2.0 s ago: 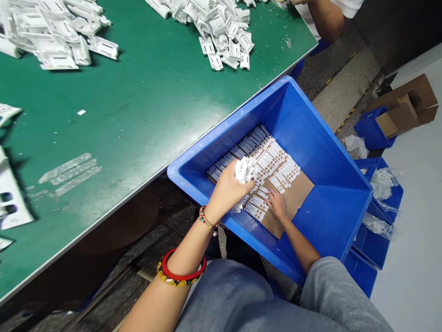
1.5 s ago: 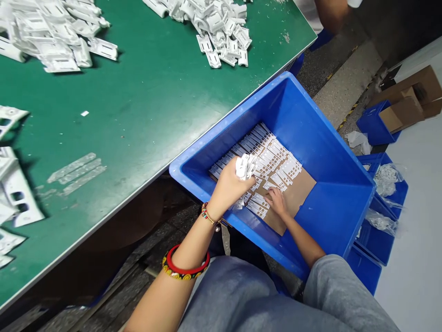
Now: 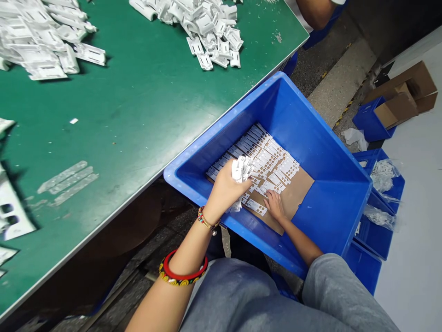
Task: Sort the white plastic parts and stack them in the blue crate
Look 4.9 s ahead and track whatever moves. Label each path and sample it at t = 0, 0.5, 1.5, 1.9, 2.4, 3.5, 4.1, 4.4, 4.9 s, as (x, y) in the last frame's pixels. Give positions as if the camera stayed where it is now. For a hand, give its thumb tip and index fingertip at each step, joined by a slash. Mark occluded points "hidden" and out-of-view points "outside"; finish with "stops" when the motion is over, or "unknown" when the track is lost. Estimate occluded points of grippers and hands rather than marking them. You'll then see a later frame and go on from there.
right hand: (265, 199)/(263, 194) (266, 196)/(264, 195) (265, 191)/(262, 191) (261, 178)/(258, 177) (269, 188)/(274, 177) (274, 183)/(284, 172) (280, 167)/(289, 159) (281, 169)/(289, 160) (276, 172)/(285, 164)

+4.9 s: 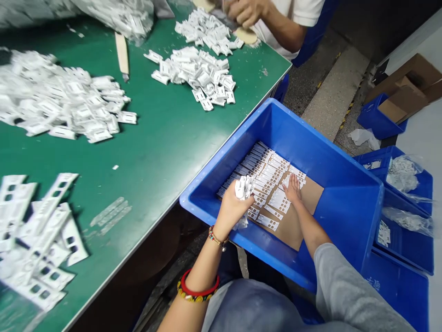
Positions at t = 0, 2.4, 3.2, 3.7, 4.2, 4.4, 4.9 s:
bunch of white plastic parts: (244, 188) (261, 203) (282, 236) (280, 248) (266, 223) (256, 221) (257, 225)
white slotted plastic strip: hidden hidden hidden (323, 258) (296, 221) (292, 230) (284, 234)
left hand: (250, 198)/(245, 191) (274, 209)/(267, 201) (300, 242)/(287, 227) (302, 246)/(293, 227) (284, 217)/(273, 211) (266, 207)/(260, 200) (266, 214)/(261, 204)

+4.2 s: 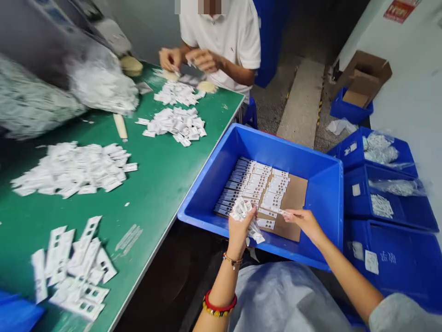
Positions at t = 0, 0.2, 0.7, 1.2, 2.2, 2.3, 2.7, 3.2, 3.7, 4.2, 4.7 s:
white slotted plastic strip: (278, 211) (286, 223) (284, 230) (283, 234) (286, 232) stops
white slotted plastic strip: hidden hidden hidden hidden hidden hidden (264, 208) (287, 233) (287, 234) (288, 230) (289, 224)
white slotted plastic strip: hidden hidden hidden hidden hidden hidden hidden hidden hidden (267, 199) (288, 224)
left hand: (255, 207)/(250, 207) (242, 204)/(240, 202) (242, 209)/(240, 204) (243, 207)/(240, 203) (256, 207)/(250, 202) (256, 207)/(250, 203) (254, 205)/(247, 205) (254, 209)/(248, 202) (258, 208)/(253, 206) (261, 206)/(257, 202) (259, 205)/(255, 205)
right hand: (285, 213)/(281, 211) (293, 218)/(292, 220) (289, 234)/(290, 230) (284, 236)/(284, 233) (255, 217)/(258, 215) (256, 216)/(259, 215) (267, 212)/(266, 211) (285, 228)/(287, 224) (292, 235)/(290, 231) (267, 192)/(260, 199) (289, 226)/(286, 224)

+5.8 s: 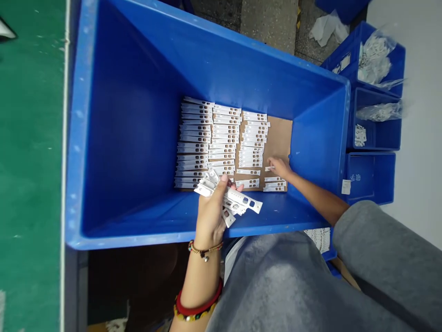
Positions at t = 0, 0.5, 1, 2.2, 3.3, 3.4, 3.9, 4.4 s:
bunch of white plastic parts: (227, 196) (229, 197) (225, 196) (218, 192) (215, 193) (218, 194) (221, 193) (222, 193)
white slotted plastic strip: hidden hidden hidden hidden (271, 153) (275, 161) (271, 163) (275, 163)
left hand: (232, 172)/(226, 181) (232, 173)/(225, 180) (232, 176)/(223, 182) (230, 178)/(224, 174) (223, 173)/(219, 168) (228, 174)/(222, 169) (234, 175)/(227, 171) (233, 173)/(227, 172)
right hand: (272, 167)/(269, 164) (272, 172)/(271, 173) (276, 189)/(274, 188) (279, 167)/(277, 167) (270, 150)/(268, 153) (275, 159)/(271, 159) (272, 162)/(268, 163) (272, 174)/(273, 172)

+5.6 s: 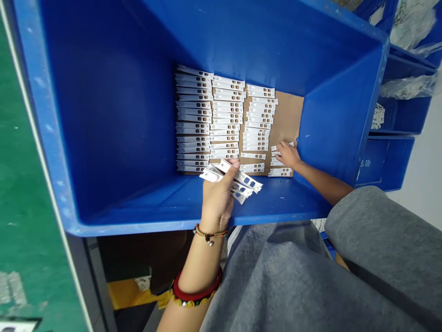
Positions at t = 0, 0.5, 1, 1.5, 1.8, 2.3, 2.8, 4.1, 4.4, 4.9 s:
bunch of white plastic parts: (232, 180) (224, 184) (233, 182) (232, 175) (230, 178) (227, 180) (229, 180) (231, 178) (217, 170) (93, 259)
white slotted plastic strip: hidden (265, 142) (281, 138) (280, 139) (281, 140) (281, 140) (281, 140) (281, 140) hidden hidden
white slotted plastic strip: hidden hidden hidden hidden (256, 179) (274, 135) (281, 132) (280, 138) hidden hidden
left hand: (244, 161)/(235, 161) (238, 158)/(231, 159) (237, 169)/(230, 167) (245, 163)/(235, 167) (249, 166)/(241, 164) (233, 169)/(232, 161) (238, 172)/(236, 164) (239, 173)/(235, 163) (233, 168)/(229, 160) outside
right hand: (277, 153)/(276, 151) (261, 152)/(259, 148) (284, 139)/(277, 136) (279, 138)/(276, 131) (253, 176)/(248, 174) (283, 134)/(279, 136) (290, 132)/(286, 135) (287, 142)/(283, 139) (271, 140)/(266, 132) (97, 282)/(126, 263)

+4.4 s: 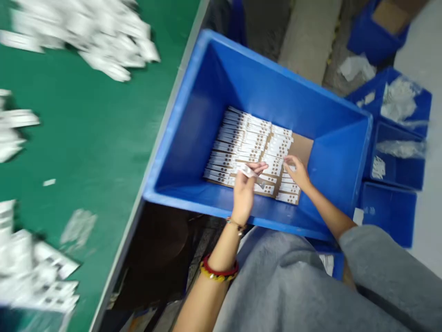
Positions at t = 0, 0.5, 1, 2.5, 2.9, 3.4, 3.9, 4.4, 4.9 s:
bunch of white plastic parts: (250, 173) (160, 214) hidden hidden hidden hidden hidden hidden hidden
batch of long white slotted parts: (31, 267) (31, 267) (13, 262) outside (20, 231) (5, 241) outside (23, 213) (44, 238)
left hand: (261, 174)/(259, 168) (106, 294)/(93, 278) (59, 269)/(16, 292) outside (1, 280)/outside outside outside (48, 272)/(42, 265) (33, 267)/(57, 246)
right hand: (286, 165)/(283, 159) (154, 232)/(168, 229) (20, 262)/(36, 249) outside/(6, 265) outside/(33, 240) outside/(2, 241) outside outside/(25, 216) outside/(37, 241)

